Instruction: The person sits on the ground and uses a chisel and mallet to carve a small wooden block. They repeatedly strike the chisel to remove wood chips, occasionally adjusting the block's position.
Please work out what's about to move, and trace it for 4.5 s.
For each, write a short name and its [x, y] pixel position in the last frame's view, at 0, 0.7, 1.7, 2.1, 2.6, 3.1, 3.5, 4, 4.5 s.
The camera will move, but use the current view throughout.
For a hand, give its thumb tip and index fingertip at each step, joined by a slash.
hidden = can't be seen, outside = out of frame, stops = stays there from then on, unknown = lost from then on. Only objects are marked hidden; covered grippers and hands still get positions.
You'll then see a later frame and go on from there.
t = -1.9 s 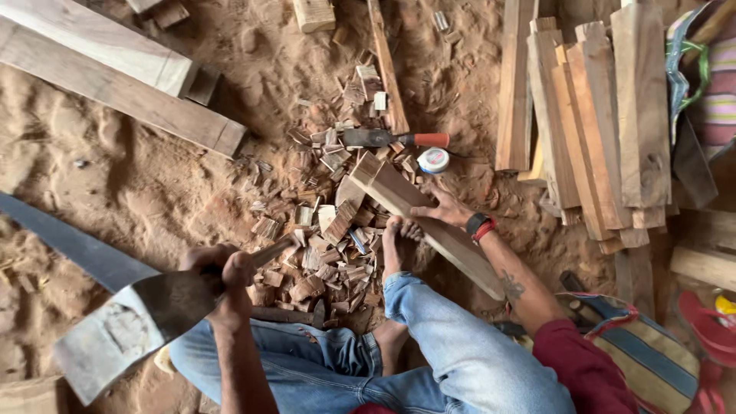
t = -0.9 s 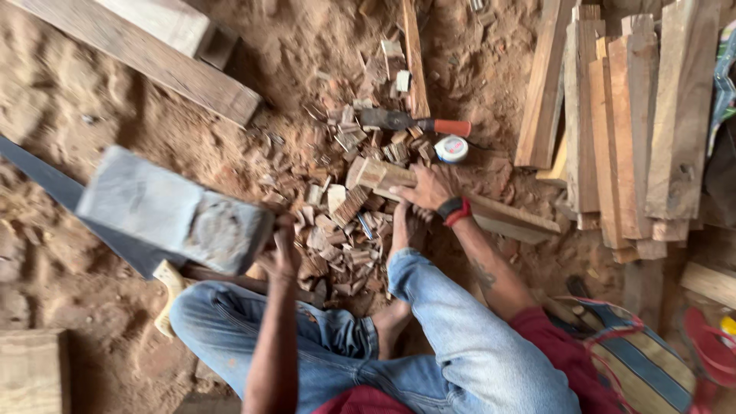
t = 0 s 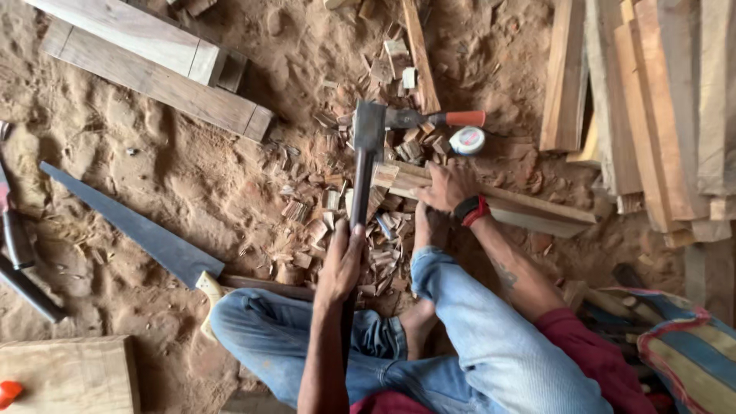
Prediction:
steel adze with dark wooden handle: [362, 184] [373, 150] [378, 174] [380, 150] [339, 126] [333, 140] [370, 201] [364, 177] [348, 158]
left hand: [359, 224]/[368, 225] [358, 228]/[366, 223] [371, 220]/[379, 222] [365, 231]/[372, 226] [333, 228]/[347, 214] [330, 224]/[342, 214] [360, 229]/[365, 231] [356, 236]/[364, 238] [345, 242]/[355, 234]

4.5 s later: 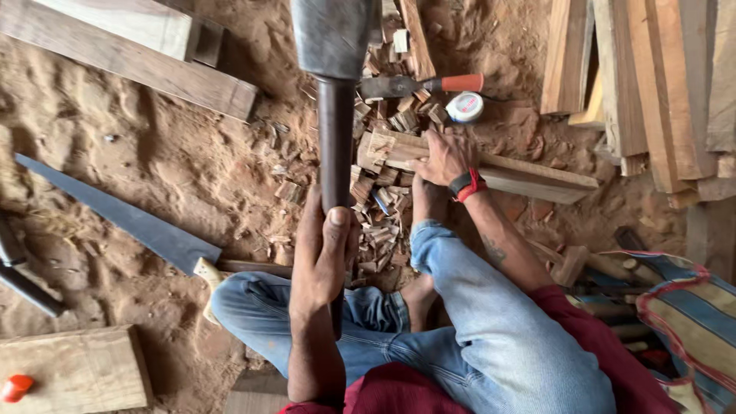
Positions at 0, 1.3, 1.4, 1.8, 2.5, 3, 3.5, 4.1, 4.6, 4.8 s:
steel adze with dark wooden handle: [336, 127] [340, 125] [367, 157] [351, 124] [356, 137] [336, 111] [352, 118] [343, 111] [349, 131] [338, 101]
left hand: [339, 216]/[349, 207] [342, 204]/[351, 196] [357, 205]/[365, 207] [345, 207]/[354, 200] [350, 205]/[361, 204] [328, 206]/[342, 198] [345, 205]/[355, 197] [337, 198]/[348, 190] [346, 194]/[356, 195] [333, 197]/[347, 194]

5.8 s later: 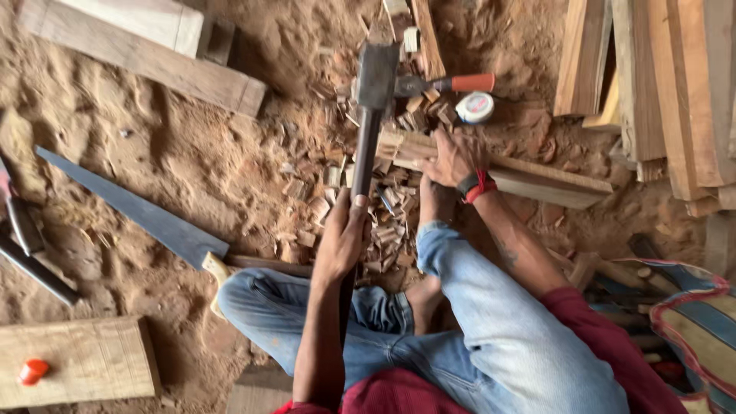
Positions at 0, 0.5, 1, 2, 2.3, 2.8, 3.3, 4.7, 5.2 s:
steel adze with dark wooden handle: [367, 144] [376, 179] [352, 171] [381, 154] [349, 118] [365, 144] [359, 152] [358, 127] [332, 163]
left hand: [360, 198]/[369, 196] [366, 216]/[367, 212] [353, 202]/[358, 198] [377, 187]/[385, 189] [349, 188]/[359, 184] [358, 195]/[369, 193] [361, 187]/[368, 182] [352, 197]/[362, 191] [334, 215]/[340, 212]

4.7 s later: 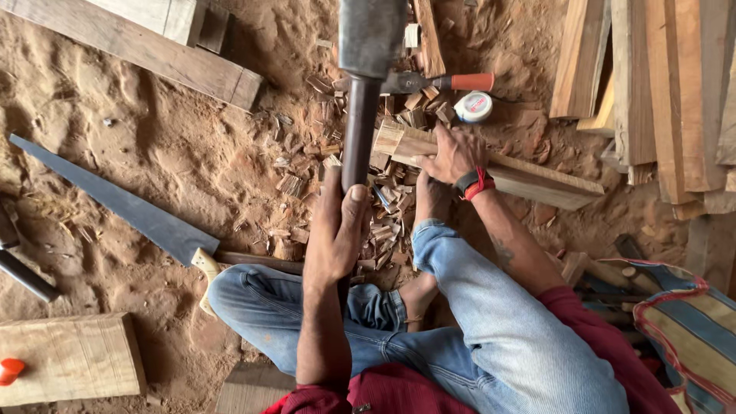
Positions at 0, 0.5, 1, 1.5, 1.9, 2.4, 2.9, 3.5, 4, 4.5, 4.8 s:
steel adze with dark wooden handle: [360, 127] [333, 161] [203, 252] [236, 293] [252, 285] [242, 291] [229, 303] [240, 306] [252, 278] [194, 191] [331, 159]
wide chisel with orange handle: [434, 83] [434, 83] [434, 83] [434, 83] [440, 75] [447, 78] [454, 83] [410, 113] [390, 123] [397, 126] [420, 108]
left hand: [353, 196]/[362, 190] [334, 214]/[339, 210] [261, 218]/[246, 218] [285, 244]/[279, 246] [302, 243]/[287, 246] [294, 256]/[280, 251] [278, 271]/[275, 261] [287, 263]/[279, 257] [331, 255]/[318, 243] [253, 175]/[256, 181] [336, 177]/[330, 162]
right hand: [422, 156]/[441, 136] [417, 148]/[437, 128] [423, 141]/[429, 133] [463, 94]/[470, 69] [469, 79]/[477, 62] [509, 12]/outside [530, 13]/[516, 5] [398, 105]/[408, 107] [368, 129]/[384, 127] [372, 136]/[384, 131] [372, 138]/[363, 117]

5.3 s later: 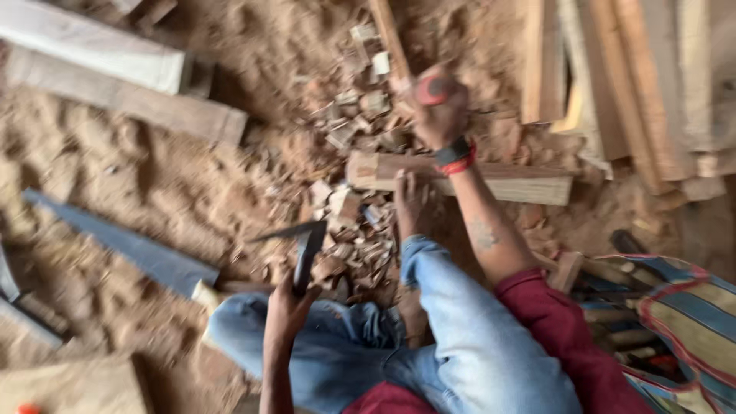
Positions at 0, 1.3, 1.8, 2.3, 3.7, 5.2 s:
steel adze with dark wooden handle: [305, 259] [311, 270] stops
wooden block with notched end: [460, 178] [455, 180] [478, 174] [516, 59] [461, 189] [461, 189]
wide chisel with orange handle: [425, 92] [481, 111] [481, 111] [481, 111] [479, 102] [391, 127]
left hand: [317, 283]/[302, 276] [330, 285]/[321, 294] [333, 281]/[325, 288] [334, 281]/[326, 285] stops
right hand: [403, 83]/[416, 92] [473, 186]/[464, 193] [501, 184]/[500, 182] [518, 136]/[546, 114] [468, 99]/[460, 73] [379, 113]/[389, 116]

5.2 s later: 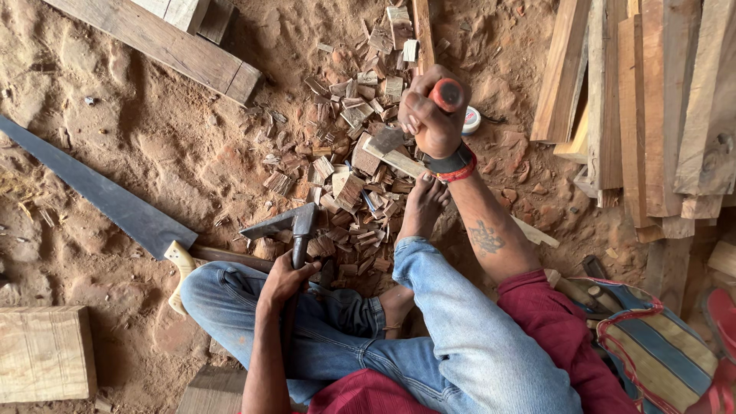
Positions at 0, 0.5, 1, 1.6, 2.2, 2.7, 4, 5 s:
steel adze with dark wooden handle: [299, 250] [297, 248] [306, 233] [304, 151] [12, 264] outside [327, 153] [212, 245]
wide chisel with orange handle: [416, 115] [401, 117] [394, 118] [379, 124] [369, 125] [358, 123] hidden [356, 173]
left hand: [319, 263]/[308, 264] [316, 260]/[308, 260] [326, 252]/[310, 246] [310, 174]/[299, 152] [204, 198]/[165, 144] [200, 344]/[163, 297] [322, 170]/[307, 151] [269, 199]/[263, 206]
right hand: [412, 98]/[419, 104] [388, 109]/[396, 110] [375, 124]/[380, 123] [353, 128]/[359, 115] [348, 134]/[358, 131] [331, 131]/[349, 131] [335, 141]/[344, 131] [339, 172]/[350, 175]

